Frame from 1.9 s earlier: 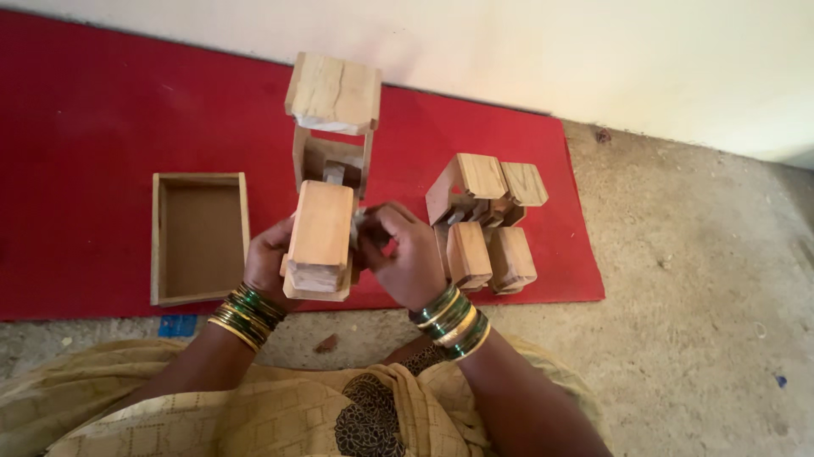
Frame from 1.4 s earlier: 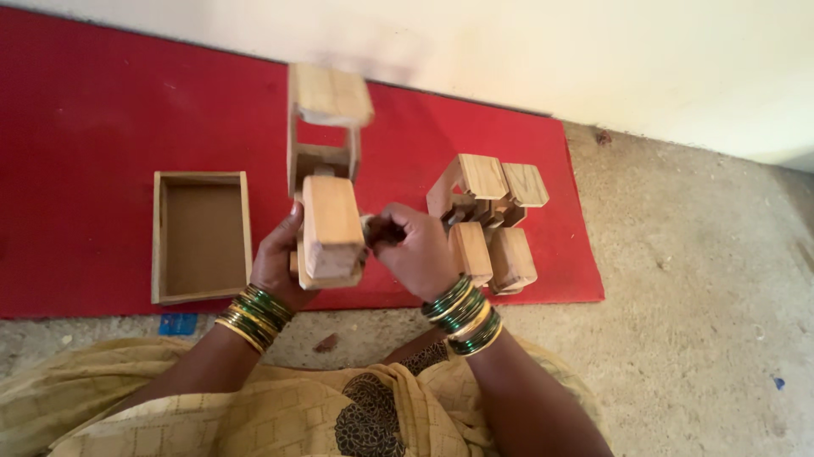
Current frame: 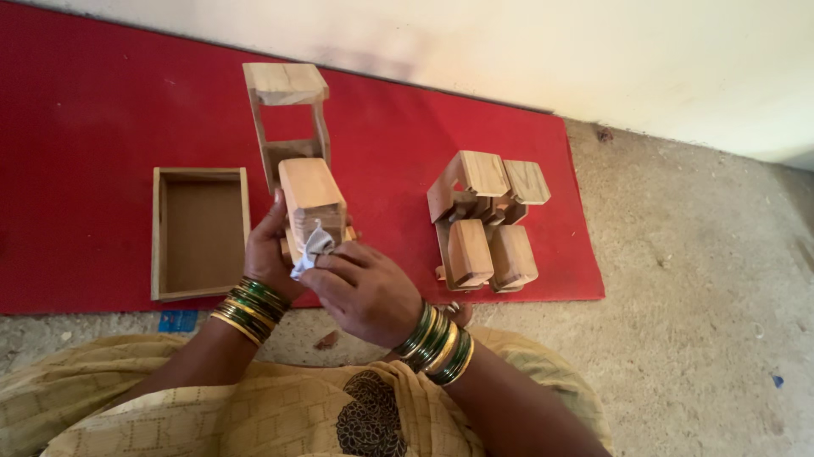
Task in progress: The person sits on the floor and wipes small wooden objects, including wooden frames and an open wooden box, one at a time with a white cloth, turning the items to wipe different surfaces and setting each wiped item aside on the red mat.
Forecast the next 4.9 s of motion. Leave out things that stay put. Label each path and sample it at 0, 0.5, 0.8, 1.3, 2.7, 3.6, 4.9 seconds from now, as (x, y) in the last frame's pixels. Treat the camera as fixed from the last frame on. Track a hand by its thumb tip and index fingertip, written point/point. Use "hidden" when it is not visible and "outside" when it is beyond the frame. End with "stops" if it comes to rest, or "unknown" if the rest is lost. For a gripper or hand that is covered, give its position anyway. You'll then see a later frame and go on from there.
large wooden toy tractor: (298, 171) (315, 167) (365, 193) (386, 216) (396, 258) (374, 220) (189, 191)
white cloth: (313, 249) (321, 224) (337, 210) (406, 146) (423, 233) (468, 172) (402, 229)
left hand: (273, 192)/(328, 190) (279, 191)/(327, 193) (322, 223)/(324, 205) (370, 254)/(341, 201) (353, 273)/(372, 223) (340, 231)/(346, 222) (167, 197)/(161, 188)
right hand: (314, 296)/(307, 277) (333, 255)/(329, 246) (342, 245)/(336, 225) (393, 204)/(390, 187) (435, 238)/(429, 237) (491, 173)/(487, 162) (433, 213)/(423, 198)

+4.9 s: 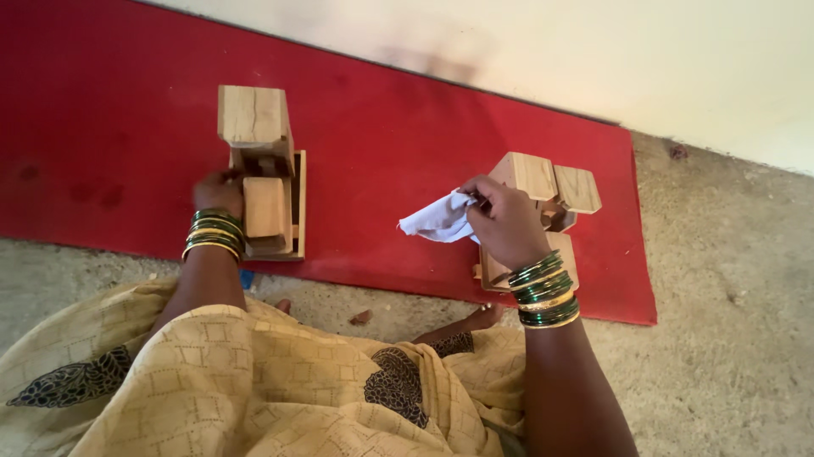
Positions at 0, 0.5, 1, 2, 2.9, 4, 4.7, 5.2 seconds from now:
white cloth: (440, 218) (430, 227) (418, 240) (587, 259) (603, 236) (433, 229) (424, 219) (407, 283)
small wooden toy tractor: (563, 226) (563, 226) (563, 226) (563, 226) (643, 200) (395, 209) stops
left hand: (243, 172)/(239, 165) (271, 184)/(222, 172) (225, 196)/(242, 202) (370, 308)/(381, 295) (393, 293)/(399, 279) (387, 285)/(380, 257) (387, 281)/(374, 251) (384, 281)/(376, 251)
right hand: (472, 206)/(465, 191) (458, 214)/(451, 203) (441, 225)/(436, 214) (599, 222)/(610, 234) (598, 208)/(640, 195) (447, 224)/(442, 213) (431, 228)/(424, 212) (417, 267)/(417, 269)

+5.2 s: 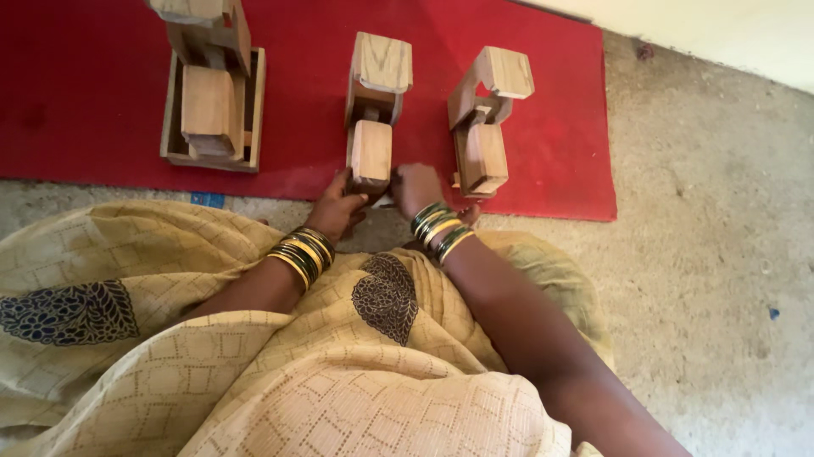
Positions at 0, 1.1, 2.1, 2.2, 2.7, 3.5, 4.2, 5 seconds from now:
white cloth: (385, 199) (337, 185) (335, 151) (331, 167) (334, 195) (358, 109) (368, 109) hidden
small wooden toy tractor: (375, 117) (373, 115) (375, 114) (375, 114) (374, 114) (367, 103) stops
left hand: (363, 198)/(350, 169) (340, 192)/(330, 171) (330, 163)/(326, 160) (330, 185)/(320, 179) (317, 177)/(316, 175) (382, 146)/(371, 112) (387, 135)/(370, 118) (385, 143)/(367, 136)
right hand: (394, 182)/(394, 185) (370, 196)/(391, 148) (365, 200)/(374, 134) (364, 198)/(373, 133) (375, 195)/(372, 135) (353, 197)/(368, 185) (351, 201)/(366, 181) (349, 202)/(363, 177)

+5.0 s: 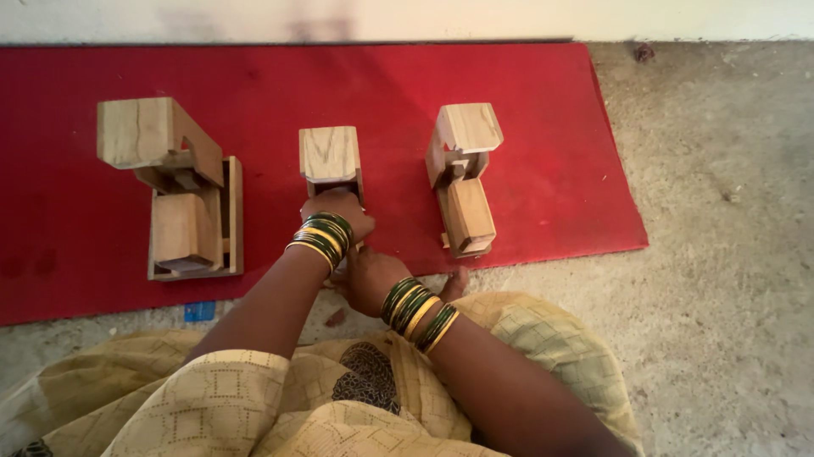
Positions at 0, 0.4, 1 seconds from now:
left hand: (364, 218)/(349, 212) (360, 213)/(347, 215) (358, 200)/(340, 209)

